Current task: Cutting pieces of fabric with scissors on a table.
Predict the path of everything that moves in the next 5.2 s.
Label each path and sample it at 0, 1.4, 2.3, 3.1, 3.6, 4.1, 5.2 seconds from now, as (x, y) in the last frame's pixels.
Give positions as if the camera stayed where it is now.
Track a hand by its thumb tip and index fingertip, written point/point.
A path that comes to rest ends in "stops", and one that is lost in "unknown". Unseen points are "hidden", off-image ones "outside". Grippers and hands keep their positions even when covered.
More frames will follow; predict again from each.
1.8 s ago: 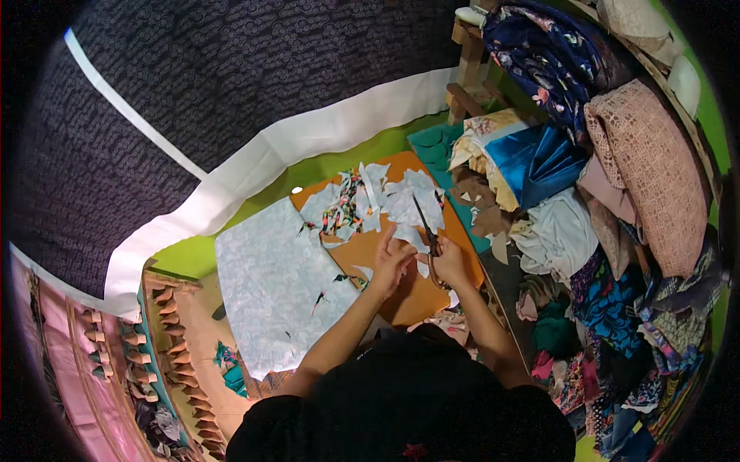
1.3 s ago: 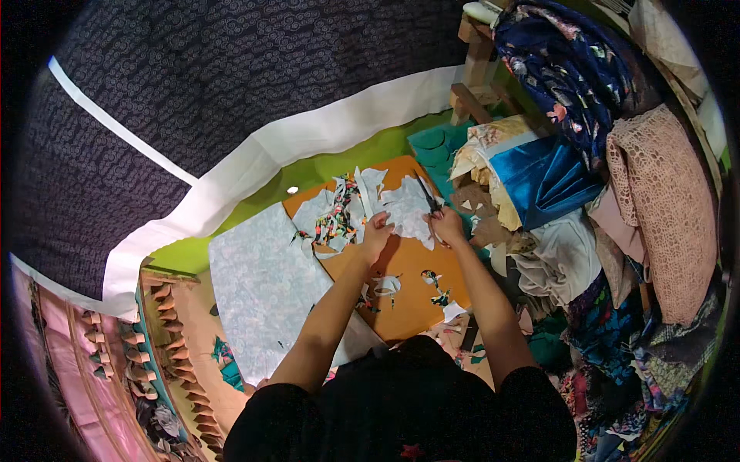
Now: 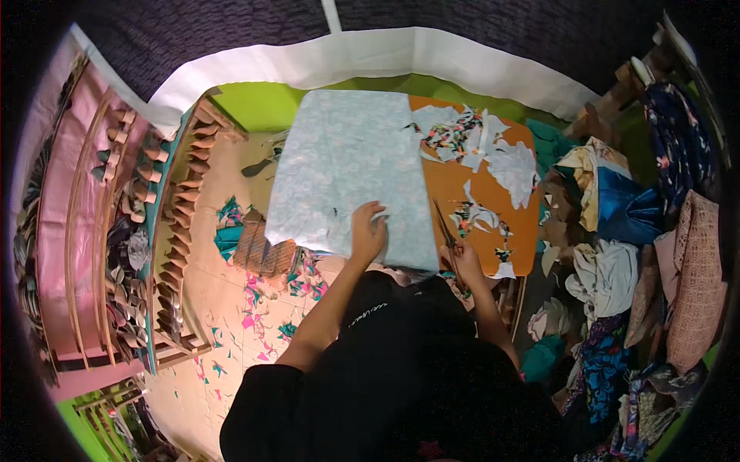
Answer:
large scissors: (450, 241) (380, 269) (380, 314) (377, 339) (379, 326) (337, 245) (353, 218)
large pale blue patterned fabric: (350, 176) (354, 190) (355, 205) (347, 207) (348, 203) (339, 202) (333, 208)
left hand: (384, 221)/(384, 209) (322, 281)/(324, 277) (320, 297)/(331, 297) (305, 282)/(315, 283) (294, 270)/(319, 270) (319, 298)/(315, 267) (294, 312)/(301, 308)
right hand: (444, 248)/(453, 250) (374, 281)/(375, 280) (376, 324)/(377, 330) (373, 349)/(378, 349) (354, 335)/(366, 332) (321, 276)/(338, 267) (350, 244)/(365, 238)

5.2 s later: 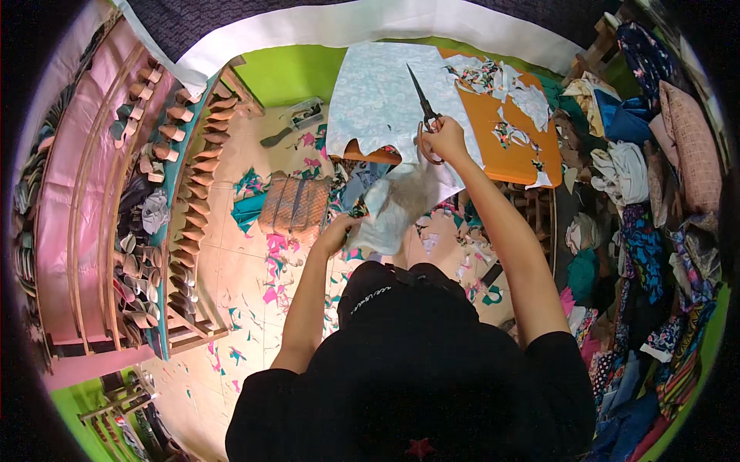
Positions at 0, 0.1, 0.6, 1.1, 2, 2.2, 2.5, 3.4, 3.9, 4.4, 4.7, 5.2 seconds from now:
large scissors: (427, 112) (425, 113) (432, 184) (444, 264) (424, 313) (411, 322) (402, 324) (417, 317) (403, 333) (402, 331) (400, 334) (395, 319)
large pale blue patterned fabric: (391, 127) (392, 130) (400, 143) (405, 157) (400, 165) (405, 170) (402, 166) (405, 175) (406, 176) (407, 176) (406, 173) (406, 171)
left hand: (358, 221)/(364, 219) (354, 214)/(363, 214) (353, 233)/(364, 234) (359, 264)/(373, 261) (361, 269)/(376, 268) (360, 271)/(374, 268) (354, 276)/(364, 276) (361, 289)/(364, 269) (373, 286)/(379, 278) (382, 292)/(382, 280) (379, 292)/(377, 275) (376, 304)/(372, 294)
right hand: (425, 134)/(436, 131) (422, 135)/(433, 133) (432, 195)/(439, 203) (442, 274)/(449, 286) (429, 326)/(435, 337) (411, 331)/(414, 339) (399, 333)/(405, 342) (413, 327)/(415, 334) (406, 338)/(402, 351) (407, 335)/(397, 347) (406, 337)/(396, 348) (404, 320)/(388, 334)

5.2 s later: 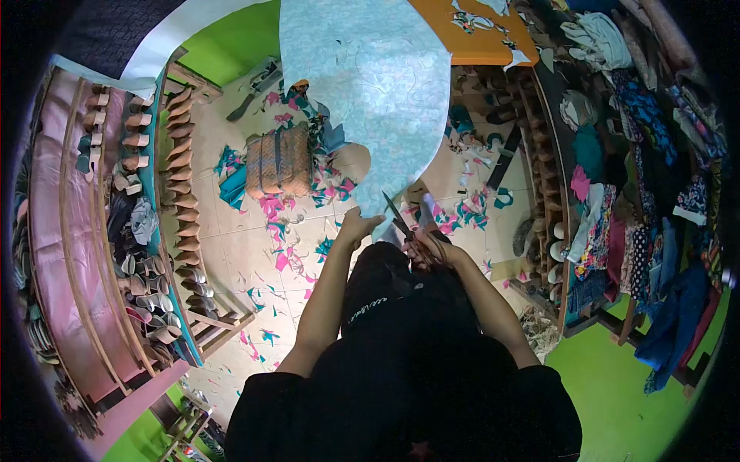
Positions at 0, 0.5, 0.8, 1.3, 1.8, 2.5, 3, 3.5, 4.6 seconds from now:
large scissors: (408, 231) (403, 205) (399, 192) stops
large pale blue patterned fabric: (370, 75) (364, 62) stops
left hand: (383, 221)/(376, 213) (379, 179)/(370, 173) (380, 175)/(365, 165) (380, 176)/(365, 167) (383, 181)/(370, 172) (381, 181)/(367, 173) (377, 180)/(363, 175) (382, 176)/(368, 163) (388, 188)/(382, 178)
right hand: (417, 228)/(405, 251) (412, 203)/(400, 225) (413, 189)/(396, 214) (413, 195)/(400, 218) (407, 197)/(394, 217) (421, 193)/(391, 218) (411, 195)/(397, 221) (421, 193)/(396, 225) (419, 193)/(398, 217)

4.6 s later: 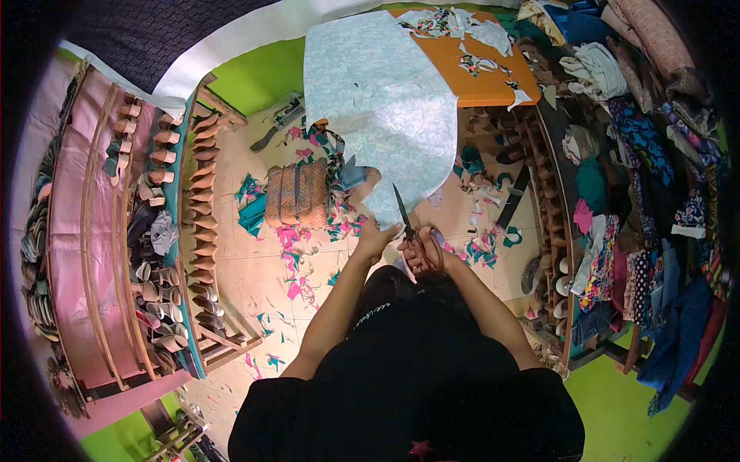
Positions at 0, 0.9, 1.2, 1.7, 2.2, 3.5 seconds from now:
large scissors: (408, 230) (408, 234) (405, 232) (406, 232) (448, 216) (410, 68)
large pale blue patterned fabric: (379, 102) (379, 102) (375, 102) (376, 102) (382, 98) (357, 68)
left hand: (397, 222)/(392, 212) (400, 239)/(394, 228) (399, 247)/(393, 232) (384, 205)/(385, 209) (375, 190)/(373, 190) (381, 107)/(374, 112)
right hand: (424, 227)/(405, 248) (416, 228)/(408, 253) (414, 227)/(415, 249) (409, 241)/(412, 252) (447, 219)/(441, 231) (413, 74)/(418, 73)

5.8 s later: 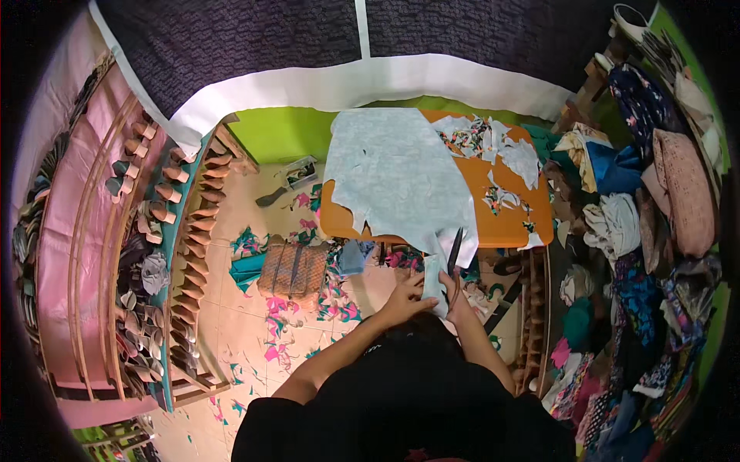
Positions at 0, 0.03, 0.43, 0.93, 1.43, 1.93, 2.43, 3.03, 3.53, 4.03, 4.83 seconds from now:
large scissors: (452, 268) (451, 270) (456, 295) (488, 303) (493, 300) (485, 289) (467, 298) (490, 313) (474, 341) (457, 351) (439, 339)
large pale blue patterned fabric: (395, 182) (394, 184) (393, 191) (398, 188) (399, 189) (401, 192) (400, 202) (403, 216) (405, 222) (408, 221) (411, 219)
left hand: (435, 303)/(436, 297) (431, 306)/(432, 300) (403, 306)/(405, 300) (379, 232)/(380, 240) (414, 244)/(406, 248) (415, 260)/(410, 271) (435, 289)/(436, 289) (415, 316)/(414, 309) (407, 313)/(408, 306) (414, 310)/(414, 302) (434, 332)/(420, 305)
right hand: (444, 271)/(430, 271) (439, 274)/(428, 274) (432, 296)/(441, 287) (466, 301)/(477, 301) (480, 298)/(485, 297) (463, 297)/(472, 297) (446, 311)/(458, 310) (482, 312)/(482, 322) (478, 349)/(479, 358) (454, 360)/(464, 367) (452, 336)/(427, 359)

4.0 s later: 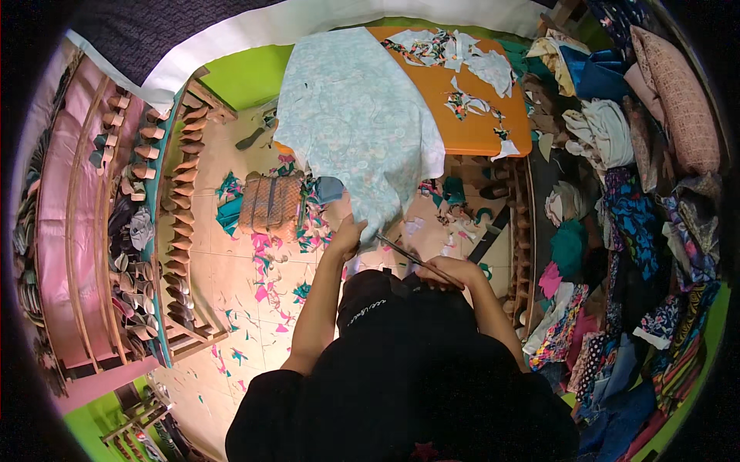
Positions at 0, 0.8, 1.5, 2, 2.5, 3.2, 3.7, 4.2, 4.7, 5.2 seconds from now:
large scissors: (420, 262) (396, 246) (381, 248) (382, 246) (383, 245) (383, 248) (384, 246) (382, 242) stops
left hand: (369, 216)/(371, 208) (391, 239)/(378, 212) (381, 224)/(371, 211) (380, 228)/(366, 209) (381, 230)/(364, 208) (379, 228)/(371, 216) (377, 230)/(368, 218) (375, 235)/(370, 225) stops
right hand: (415, 272)/(430, 282) (410, 242)/(385, 270) (382, 251)/(365, 268) (388, 244)/(364, 261) (392, 243)/(369, 263) (399, 247)/(368, 268) (397, 243)/(370, 265) (403, 240)/(369, 259) stops

